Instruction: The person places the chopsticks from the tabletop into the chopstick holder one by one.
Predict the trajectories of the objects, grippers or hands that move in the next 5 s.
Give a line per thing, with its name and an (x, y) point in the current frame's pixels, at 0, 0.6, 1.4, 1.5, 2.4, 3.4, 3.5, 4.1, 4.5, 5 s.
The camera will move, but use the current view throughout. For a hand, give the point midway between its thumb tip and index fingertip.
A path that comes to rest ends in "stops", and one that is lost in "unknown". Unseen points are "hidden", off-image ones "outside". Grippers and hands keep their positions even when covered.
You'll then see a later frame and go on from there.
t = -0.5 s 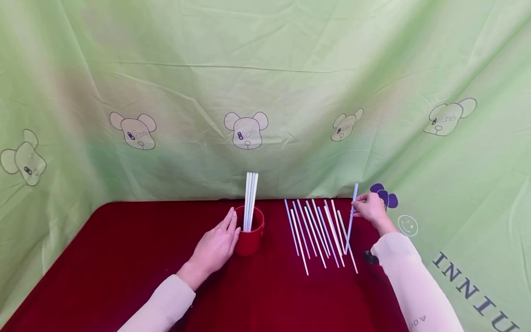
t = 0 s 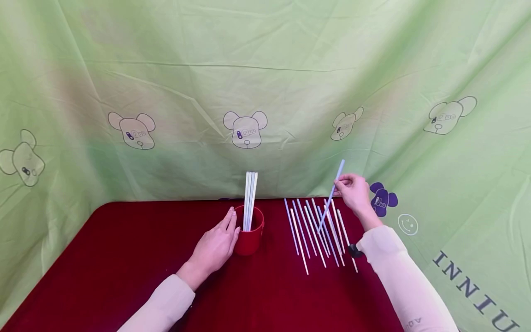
blue chopstick: (331, 196) (301, 181) (271, 190) (269, 191) (253, 203) hidden hidden hidden hidden hidden
right hand: (342, 181) (313, 167) (281, 175) (277, 178) (258, 196) (276, 195) (283, 195) (334, 208) (347, 217) (351, 224)

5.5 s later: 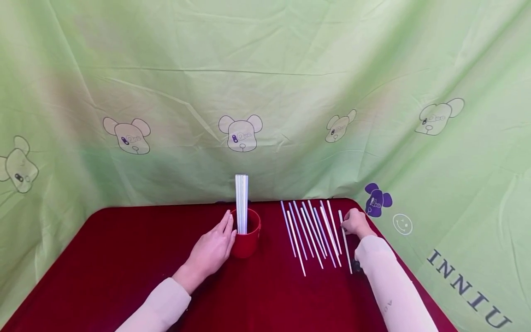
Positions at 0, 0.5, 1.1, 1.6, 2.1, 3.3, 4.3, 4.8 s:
pale green chopstick: (346, 242) (347, 235) (333, 218) (313, 198) (289, 183) (254, 204) hidden hidden
right hand: (351, 227) (351, 218) (336, 200) (321, 179) (299, 166) (258, 194) (259, 198) (295, 195)

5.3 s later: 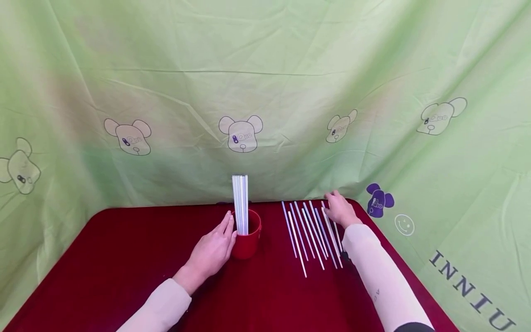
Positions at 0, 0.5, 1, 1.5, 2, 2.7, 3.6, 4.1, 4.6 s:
cream chopstick: (338, 233) (338, 228) (343, 228) (343, 225) (332, 215) (298, 185) (259, 202) (251, 206) hidden
right hand: (331, 204) (343, 217) (350, 221) (347, 215) (337, 198) (308, 171) (265, 195) (254, 202) (256, 206)

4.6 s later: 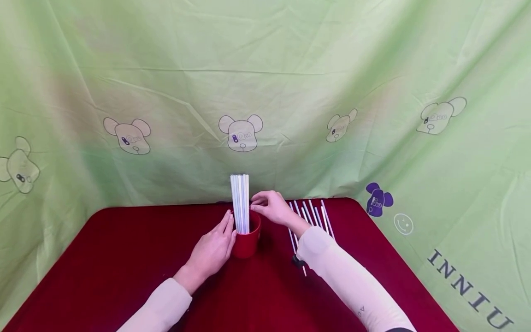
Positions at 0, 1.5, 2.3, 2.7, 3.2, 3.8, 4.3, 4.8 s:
lilac chopstick: (330, 227) (330, 226) (333, 227) (335, 233) (337, 231) (324, 207) (298, 182) (271, 190)
right hand: (256, 205) (333, 210) (342, 218) (343, 221) (344, 218) (333, 190) (312, 166) (281, 174)

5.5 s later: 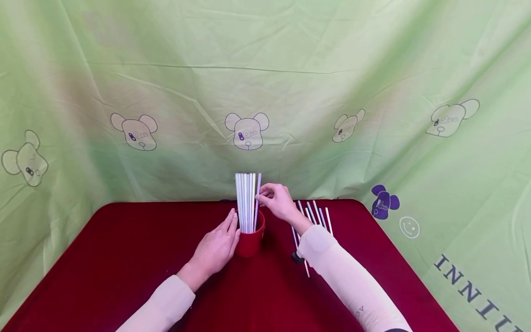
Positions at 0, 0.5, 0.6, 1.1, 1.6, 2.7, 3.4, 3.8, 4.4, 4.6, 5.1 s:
cream chopstick: (329, 223) (329, 223) (329, 223) (329, 223) (329, 223) (340, 238) (326, 206) (311, 191) (275, 194) (268, 198) (261, 205)
right hand: (261, 197) (262, 197) (266, 197) (302, 196) (334, 214) (343, 222) (329, 186) (312, 171) (279, 176) (270, 186) (261, 196)

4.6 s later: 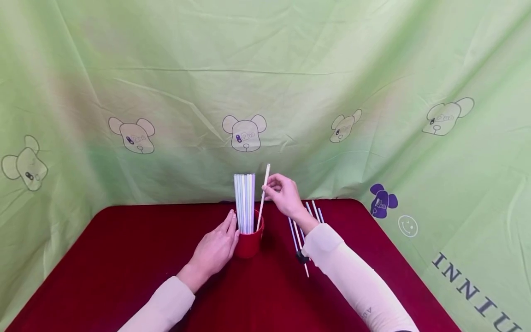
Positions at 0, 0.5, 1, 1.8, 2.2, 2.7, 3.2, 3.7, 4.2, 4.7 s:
blue chopstick: (321, 216) (321, 216) (321, 216) (321, 216) (321, 216) (327, 237) (329, 242) (312, 218) (295, 194) (278, 190)
right hand: (268, 187) (260, 197) (262, 199) (313, 205) (327, 218) (332, 220) (337, 224) (327, 199) (307, 172) (287, 169)

